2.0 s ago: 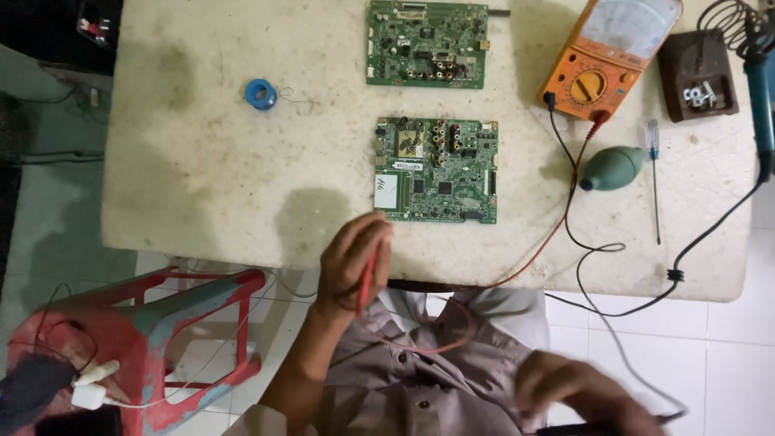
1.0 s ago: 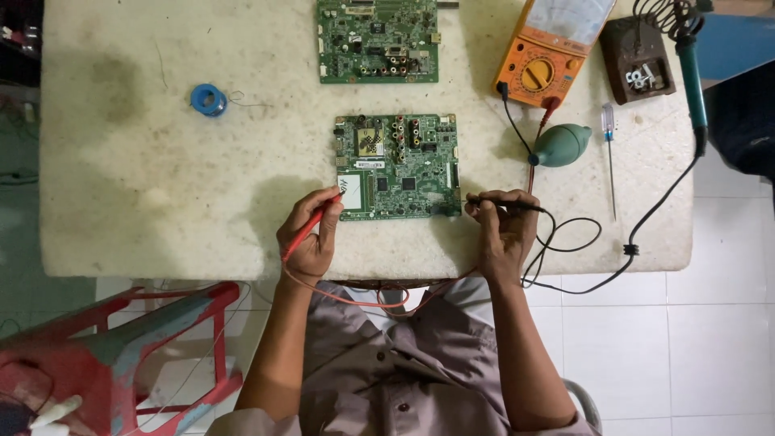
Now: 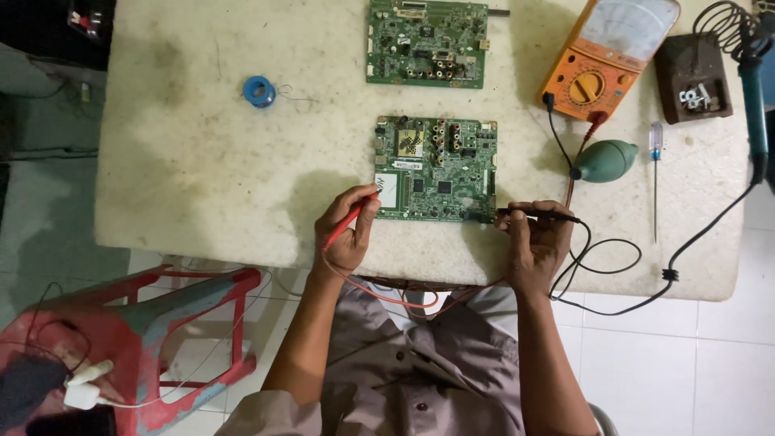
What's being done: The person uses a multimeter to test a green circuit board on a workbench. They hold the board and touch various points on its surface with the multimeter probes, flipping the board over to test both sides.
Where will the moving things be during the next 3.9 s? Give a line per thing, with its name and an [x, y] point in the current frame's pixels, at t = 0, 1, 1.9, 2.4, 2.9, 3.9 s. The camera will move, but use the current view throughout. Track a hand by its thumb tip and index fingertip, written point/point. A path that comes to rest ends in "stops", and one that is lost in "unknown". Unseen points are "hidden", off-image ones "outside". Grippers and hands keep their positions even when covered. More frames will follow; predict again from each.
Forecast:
red multimeter probe: [348, 219] [416, 239] [446, 257] [469, 268] [464, 281] [464, 203]
black multimeter probe: [538, 213] [501, 210] [455, 243] [433, 258] [414, 238] [349, 163]
left hand: [376, 202]/[373, 190] [439, 250]/[444, 203] [434, 288]/[453, 257] [433, 278]/[431, 252] [420, 240]/[428, 235] [356, 158]/[352, 156]
right hand: [520, 211]/[538, 205] [519, 223]/[509, 195] [441, 265]/[427, 243] [465, 259]/[453, 224] [437, 281]/[416, 228] [449, 195]/[457, 192]

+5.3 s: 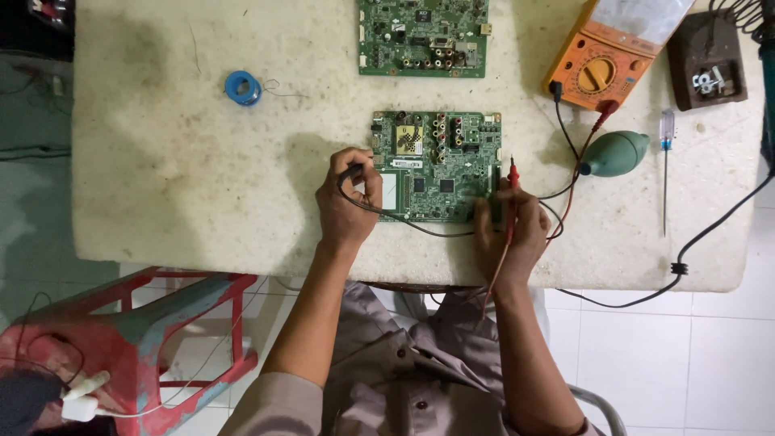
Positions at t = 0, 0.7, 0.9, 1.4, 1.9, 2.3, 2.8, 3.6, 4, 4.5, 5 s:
red multimeter probe: [512, 200] [536, 190] [536, 196] [526, 210] [525, 199] [504, 211] [492, 216] [528, 154] [520, 141] [501, 137] [501, 103]
black multimeter probe: [355, 170] [377, 165] [376, 164] stops
green circuit board with yellow and white labels: [436, 167] [456, 158] stops
left hand: [367, 163]/[364, 159] [391, 157]/[389, 155] stops
right hand: [478, 203]/[497, 196] [505, 189]/[519, 183] [523, 196]/[528, 178] [516, 200]/[522, 193] [515, 193]/[525, 185] [486, 202]/[503, 200] [470, 206]/[482, 201] [512, 148]/[523, 143] [500, 138]/[507, 131] [488, 140]/[500, 131] [472, 125]/[483, 120]

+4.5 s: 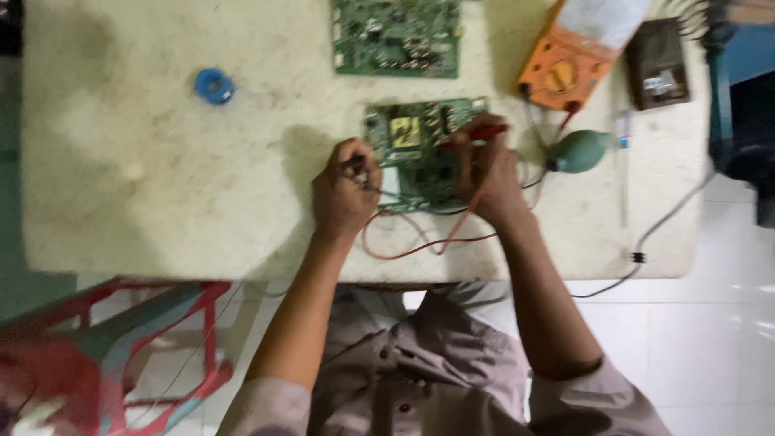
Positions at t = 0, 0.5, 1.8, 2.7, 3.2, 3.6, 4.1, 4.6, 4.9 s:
red multimeter probe: [475, 134] [474, 102] [493, 112] [461, 90] [467, 87] [467, 87] [482, 86] [474, 87] [461, 79]
right hand: [462, 138]/[473, 129] [447, 123]/[456, 118] [459, 116]/[470, 108] [443, 116]/[451, 108] [444, 115]/[455, 107] [445, 112]/[454, 107] [452, 103]/[461, 96] [443, 104]/[454, 100] [435, 102]/[450, 95]

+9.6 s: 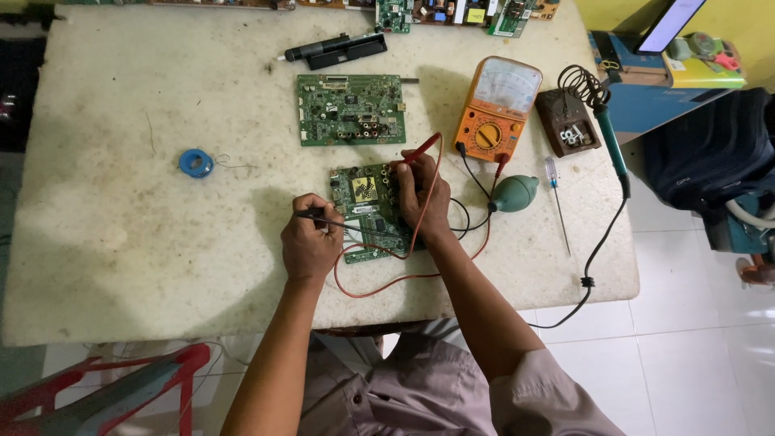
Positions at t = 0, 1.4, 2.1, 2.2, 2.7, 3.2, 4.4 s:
red multimeter probe: [419, 150] [409, 149] [411, 149] [414, 148] [421, 152] [399, 154] [416, 145]

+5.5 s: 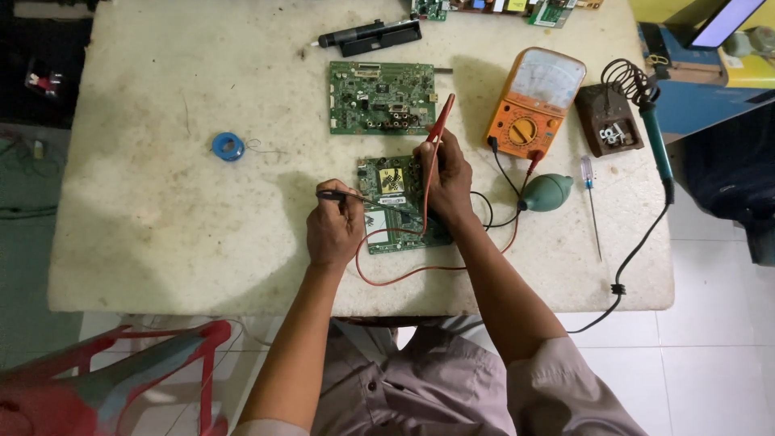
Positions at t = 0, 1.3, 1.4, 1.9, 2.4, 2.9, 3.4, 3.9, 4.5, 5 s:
red multimeter probe: [440, 122] [423, 149] [439, 131] [446, 126] [450, 127] [450, 124] [488, 135] [459, 144] [462, 138] [444, 151]
right hand: [424, 144]/[426, 126] [416, 155]/[416, 143] [421, 146]/[422, 133] [429, 143]/[424, 134] [431, 141]/[426, 135] [432, 142]/[427, 134] [465, 147]/[463, 139] [444, 154]/[443, 140] [445, 149]/[442, 135] [432, 157]/[431, 148]

